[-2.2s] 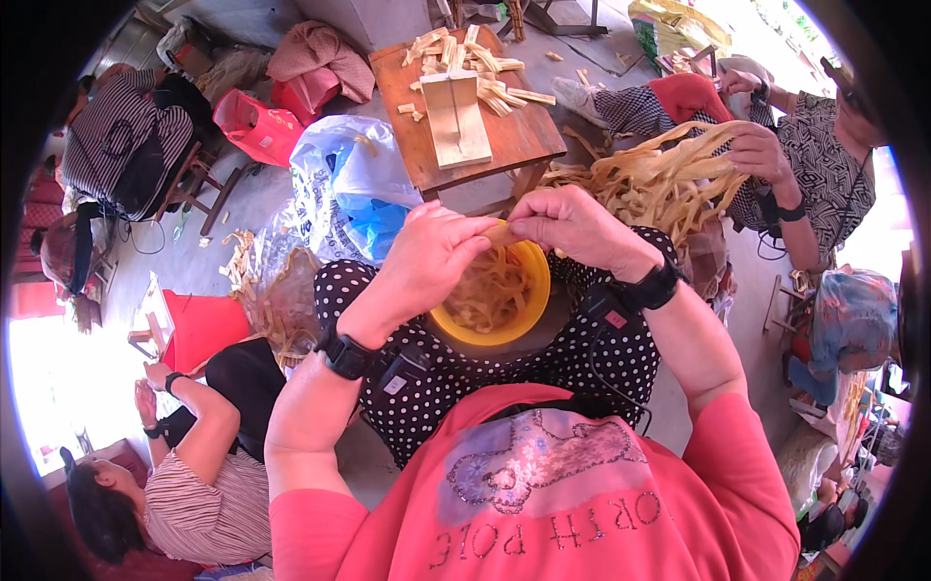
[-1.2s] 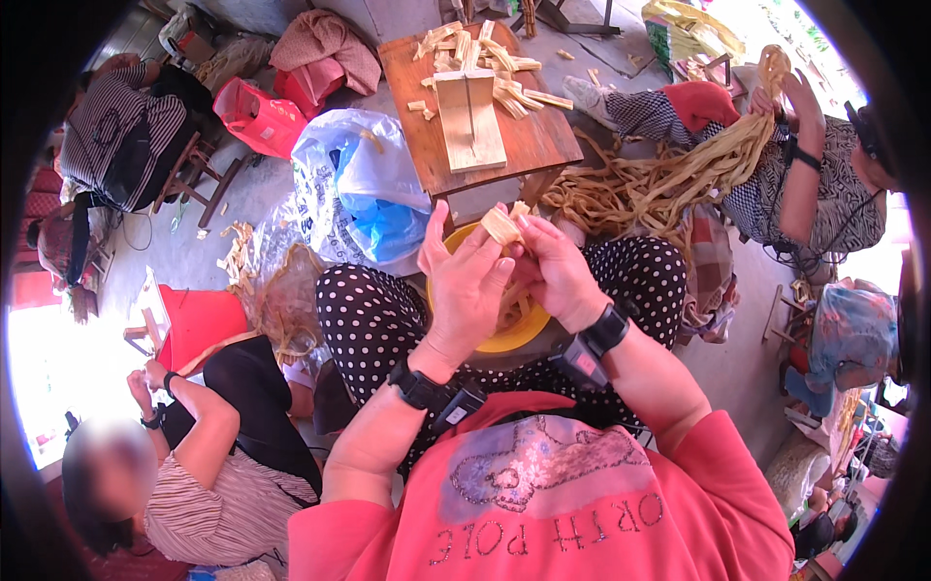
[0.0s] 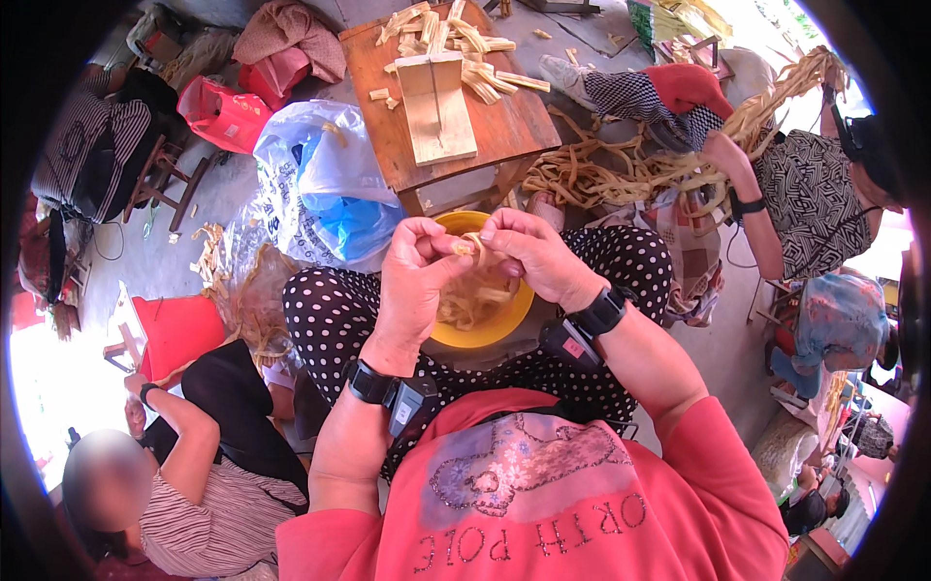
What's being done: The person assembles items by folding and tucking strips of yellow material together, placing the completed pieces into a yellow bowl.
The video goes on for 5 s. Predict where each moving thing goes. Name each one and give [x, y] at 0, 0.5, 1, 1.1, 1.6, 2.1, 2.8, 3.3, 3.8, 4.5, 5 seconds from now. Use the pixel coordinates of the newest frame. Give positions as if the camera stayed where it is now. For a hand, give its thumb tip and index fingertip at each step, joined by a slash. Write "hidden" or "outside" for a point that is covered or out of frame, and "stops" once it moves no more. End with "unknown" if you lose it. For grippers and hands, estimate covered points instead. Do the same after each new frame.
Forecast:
pale yellow husk strip: [471, 247] [444, 240] [456, 228] [456, 220] [426, 101] [397, 93] [464, 257] [493, 307] [502, 311] [467, 262] [456, 261]
left hand: [469, 264]/[458, 242] [435, 253]/[442, 218] [457, 240]/[461, 229] [449, 235]/[452, 225] [387, 108]/[395, 106] [378, 96]/[389, 97] [431, 265]/[439, 250] [461, 320]/[475, 325] [492, 340]/[507, 333] [458, 283]/[470, 265] [455, 280]/[451, 272]
right hand: [489, 239]/[486, 247] [476, 249]/[479, 240] [481, 236]/[488, 231] [476, 230]/[480, 225] [463, 104]/[468, 110] [482, 98]/[486, 103] [496, 276]/[494, 277] [514, 328]/[510, 327] [486, 303]/[470, 314] [493, 271]/[486, 264] [475, 272]/[473, 265]

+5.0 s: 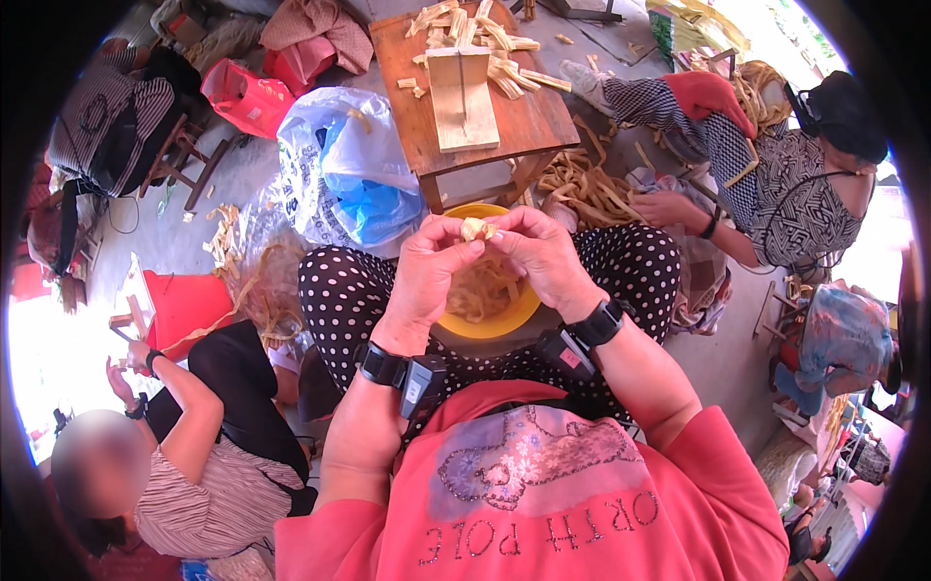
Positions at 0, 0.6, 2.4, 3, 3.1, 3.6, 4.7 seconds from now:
pale yellow husk strip: [477, 229] [490, 229] [487, 237] [459, 77] [456, 72] [420, 92] [485, 299]
left hand: [475, 248]/[471, 240] [483, 243]/[482, 235] [465, 232]/[474, 235] [424, 86]/[433, 88] [423, 79]/[431, 81] [411, 95]/[428, 91] [461, 289]/[467, 293]
right hand: [495, 241]/[493, 235] [499, 245]/[498, 234] [506, 246]/[508, 251] [492, 78]/[493, 81] [489, 73]/[491, 76] [527, 87]/[519, 85] [580, 229]/[567, 236]

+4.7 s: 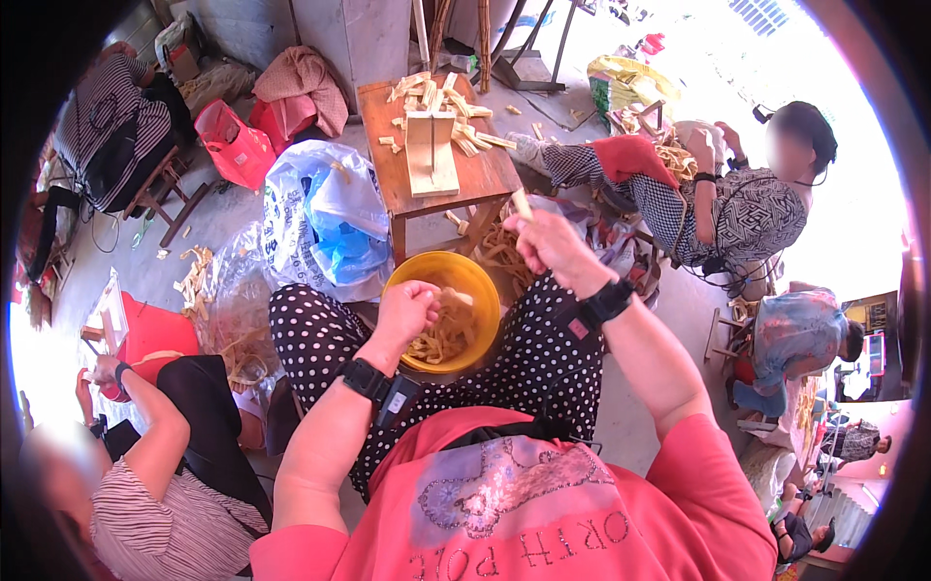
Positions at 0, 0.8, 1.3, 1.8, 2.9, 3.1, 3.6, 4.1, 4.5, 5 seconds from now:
large bunch of yellow husk strips: [502, 250] [502, 250] [502, 250] [502, 250] [507, 243] [518, 231] [648, 150] [659, 123] [496, 218] [463, 298]
red, white and blue striped tarp: [611, 240] [611, 240] [577, 236] [601, 257] [594, 240] stops
left hand: [433, 291]/[438, 296] [448, 290]/[440, 295] [466, 271]/[453, 277] [479, 269]/[460, 276] [482, 264]/[453, 272] [484, 264]/[452, 272] [537, 233]/[485, 212] [644, 173]/[634, 149] [504, 288]/[502, 270] [472, 293]/[458, 276]
right hand: [519, 230]/[511, 238] [515, 136]/[510, 143] [518, 228]/[517, 232] [583, 214]/[585, 216] [520, 227]/[522, 226] [542, 204]/[542, 205] [667, 132]/[659, 128] [759, 93]/[741, 74] [577, 190]/[568, 179] [554, 222]/[545, 221]

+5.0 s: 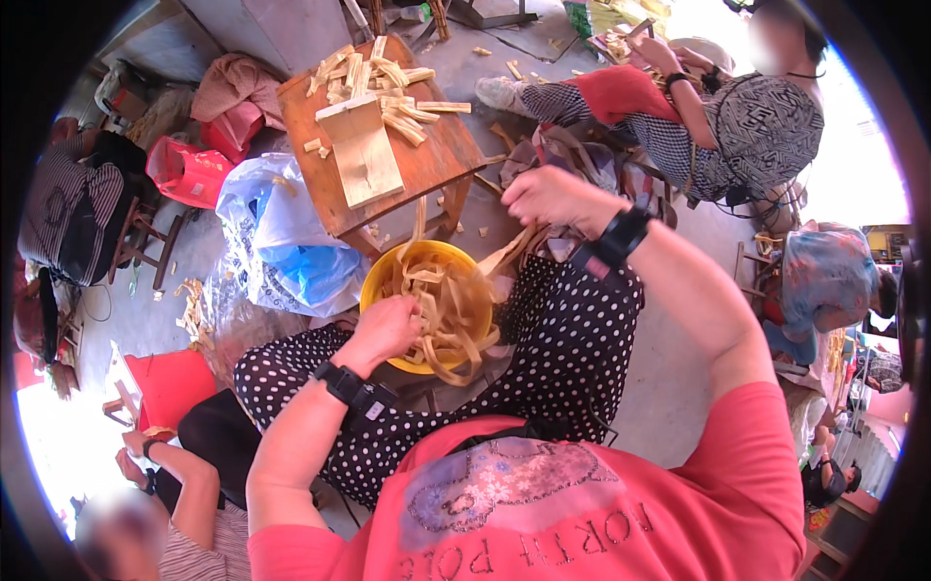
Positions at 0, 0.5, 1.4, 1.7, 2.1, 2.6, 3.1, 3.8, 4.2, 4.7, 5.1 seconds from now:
large bunch of yellow husk strips: [439, 305] [447, 258] [454, 297] [444, 289] [426, 293] [426, 293] [426, 293] [426, 293] [416, 306] [422, 313] [401, 305]
red, white and blue striped tarp: [589, 171] [589, 171] [589, 171] [589, 171] [589, 171] [579, 187] [637, 222] [499, 219] stops
small bunch of yellow husk strips: hidden [486, 154] [507, 214] [536, 189] [483, 159] [438, 235] [425, 263] [416, 299] [420, 304] [428, 300] hidden
left hand: [431, 328]/[416, 302] [459, 264]/[443, 239] [460, 273]/[447, 264] [459, 281]/[445, 267] [523, 209]/[495, 168] [445, 272]/[452, 257] [390, 312]/[400, 301] [433, 328]/[434, 316] [423, 334]/[423, 326] [413, 286]/[410, 276] [425, 357]/[427, 353]
right hand: [521, 224]/[509, 220] [491, 183]/[492, 181] [526, 226]/[522, 224] [543, 193]/[540, 195] [495, 174]/[489, 181] [559, 190]/[566, 192] [696, 250]/[700, 253] [557, 221]/[559, 210] [466, 298]/[479, 316] [474, 297]/[480, 299] [451, 239]/[448, 232]

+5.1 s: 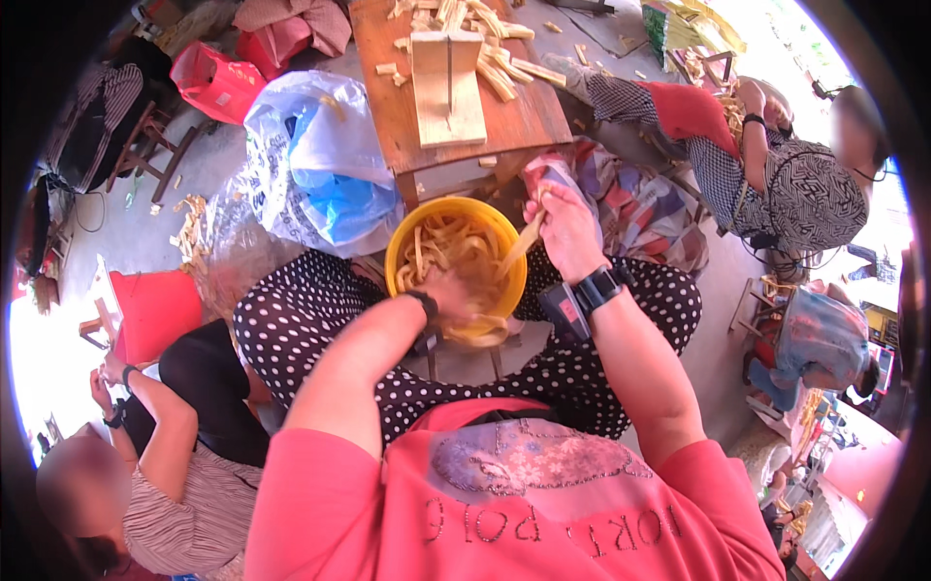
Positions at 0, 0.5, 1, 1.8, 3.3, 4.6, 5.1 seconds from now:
large bunch of yellow husk strips: [452, 259] [456, 260] [444, 266] [462, 279] stops
long pale yellow husk strip: hidden hidden hidden [508, 251] [458, 221] [455, 228] [444, 215]
left hand: [481, 322]/[481, 317] [485, 309]/[485, 304] [448, 332]/[442, 326] [358, 379]/[316, 284] [450, 270]/[482, 243] [461, 262]/[458, 258] [449, 251]/[450, 246]
right hand: [548, 204]/[546, 196] [546, 198]/[538, 178] [440, 252]/[444, 239] [405, 249]/[392, 210] [450, 245]/[447, 294] [459, 239]/[467, 249] [455, 220]/[460, 228]

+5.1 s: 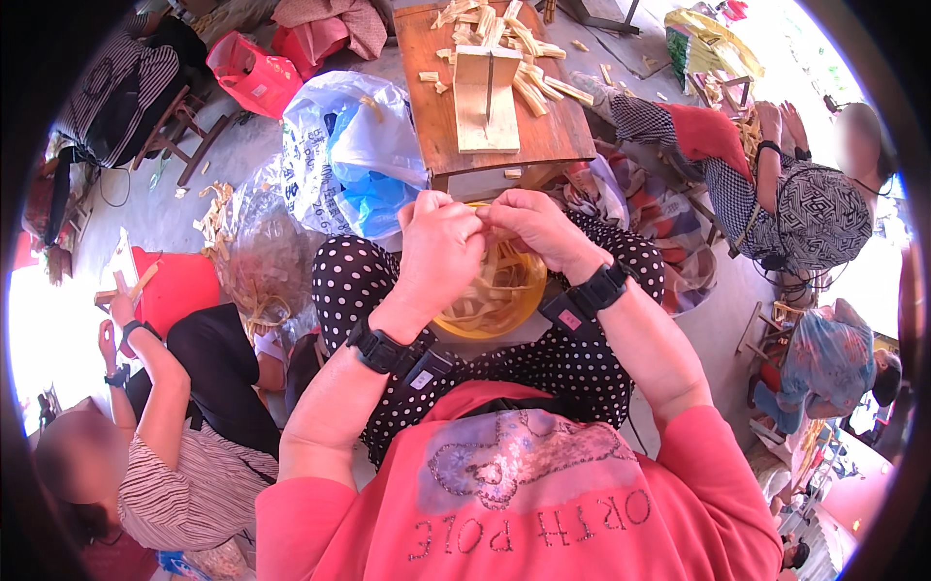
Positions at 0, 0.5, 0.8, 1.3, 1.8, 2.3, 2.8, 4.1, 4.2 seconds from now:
long pale yellow husk strip: [482, 212] [470, 200] [470, 203] [468, 195] [497, 196] [507, 111] [503, 73] [493, 239] [492, 241]
left hand: [485, 242]/[486, 238] [477, 217]/[473, 205] [433, 208]/[434, 190] [433, 209]/[451, 185] [484, 201]/[492, 197] [473, 114]/[483, 110] [472, 74]/[481, 72] [471, 252]/[478, 245] [470, 255]/[480, 252]
right hand: [490, 217]/[493, 225] [487, 209]/[489, 206] [501, 213]/[504, 218] [498, 213]/[501, 214] [507, 206]/[512, 209] [529, 127]/[530, 125] [528, 79]/[525, 81] [510, 240]/[510, 254] [509, 238]/[511, 254]

